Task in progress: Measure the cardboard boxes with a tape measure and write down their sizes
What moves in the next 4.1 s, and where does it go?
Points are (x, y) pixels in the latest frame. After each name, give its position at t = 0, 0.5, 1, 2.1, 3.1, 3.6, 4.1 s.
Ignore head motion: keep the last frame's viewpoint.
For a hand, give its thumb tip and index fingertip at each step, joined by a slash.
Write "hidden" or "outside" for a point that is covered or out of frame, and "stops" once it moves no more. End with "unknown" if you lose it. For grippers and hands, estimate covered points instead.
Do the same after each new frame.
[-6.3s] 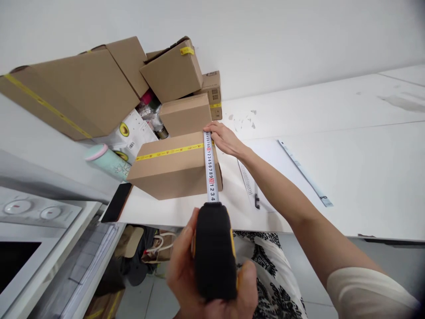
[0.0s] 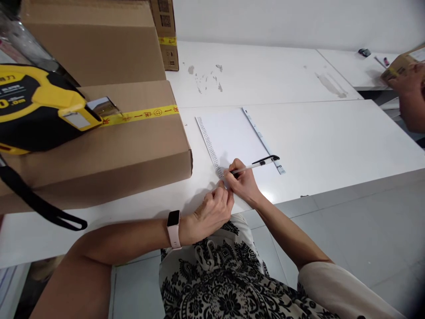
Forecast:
black and clear pen: (253, 165) (253, 165) (254, 165) (256, 163) (262, 164) (233, 168) (234, 169)
left hand: (231, 210)/(228, 188) (231, 210)/(228, 190) (231, 210)/(228, 190) (231, 210)/(230, 188) (229, 209)/(231, 188) (237, 216)/(236, 192) (93, 140)/outside
right hand: (224, 173)/(232, 176) (224, 173)/(232, 175) (225, 172)/(233, 175) (227, 172)/(234, 174) (231, 165)/(237, 170) (242, 160)/(231, 146) (241, 158)/(234, 148)

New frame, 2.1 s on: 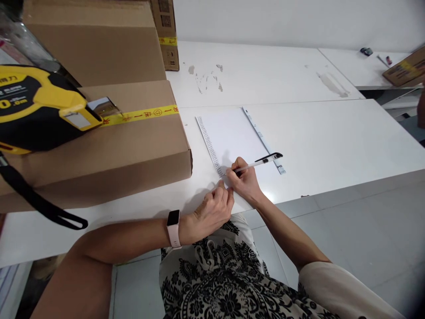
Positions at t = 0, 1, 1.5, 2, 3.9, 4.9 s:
yellow and black tape measure: (33, 108) (33, 108) (33, 108) (37, 111) (163, 219) (62, 218)
flat cardboard box with yellow tape stripe: (106, 147) (106, 147) (106, 147) (106, 147) (106, 147) (123, 150)
black and clear pen: (256, 163) (263, 164) (233, 168) (234, 168) (243, 164) (243, 164)
left hand: (231, 209)/(230, 188) (229, 208)/(232, 188) (237, 215)/(236, 192) (94, 139)/outside (206, 248)/(162, 250) (54, 280)/outside
right hand: (227, 171)/(234, 174) (231, 164)/(237, 169) (242, 160)/(232, 145) (241, 158)/(234, 148) (278, 209)/(235, 223) (208, 171)/(201, 150)

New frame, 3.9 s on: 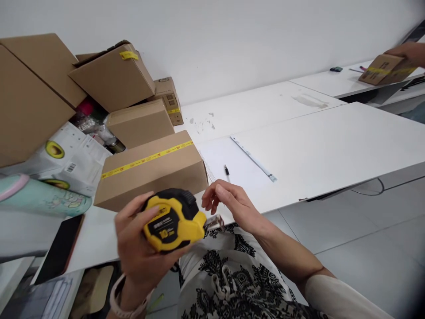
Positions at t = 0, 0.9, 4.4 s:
yellow and black tape measure: (173, 222) (112, 231) (71, 208)
flat cardboard box with yellow tape stripe: (151, 170) (150, 176) (162, 198)
left hand: (194, 226)/(162, 205) (113, 250)/(92, 218) (59, 207)/(64, 200)
right hand: (215, 186)/(205, 203) (204, 186)/(198, 172) (206, 181)/(208, 181)

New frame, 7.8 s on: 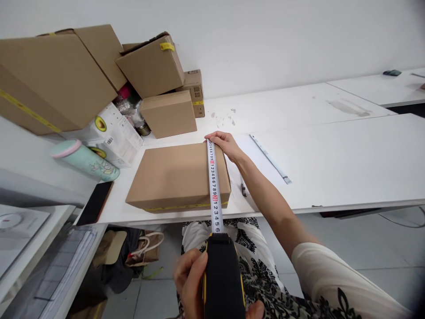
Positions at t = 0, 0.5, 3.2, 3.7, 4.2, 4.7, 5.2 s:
yellow and black tape measure: (222, 276) (243, 296) (99, 215) (116, 194) (133, 172) (161, 171) (174, 183)
flat cardboard box with yellow tape stripe: (179, 177) (179, 177) (181, 177) (180, 154) (174, 140) stops
left hand: (249, 284)/(200, 249) (265, 297)/(218, 265) (95, 219)/(104, 187) unknown
right hand: (207, 138)/(206, 139) (206, 140)/(206, 142) (229, 185)/(230, 183) (211, 128)/(225, 136) (204, 120)/(205, 116) (202, 116)/(195, 106) (205, 116)/(195, 115)

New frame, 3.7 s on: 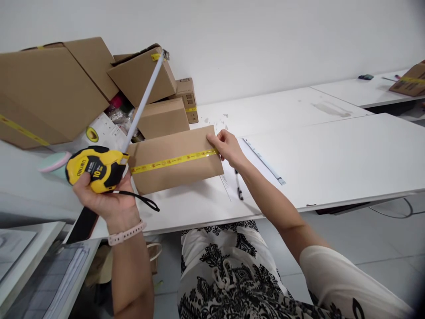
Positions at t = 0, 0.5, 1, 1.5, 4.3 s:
yellow and black tape measure: (110, 207) (128, 184) (157, 182) (170, 193) (151, 130)
flat cardboard box with yellow tape stripe: (175, 161) (168, 146) stops
right hand: (205, 135)/(219, 142) (198, 126)/(199, 123) (196, 123)/(188, 114) (198, 123)/(188, 122) (239, 173)/(232, 171)

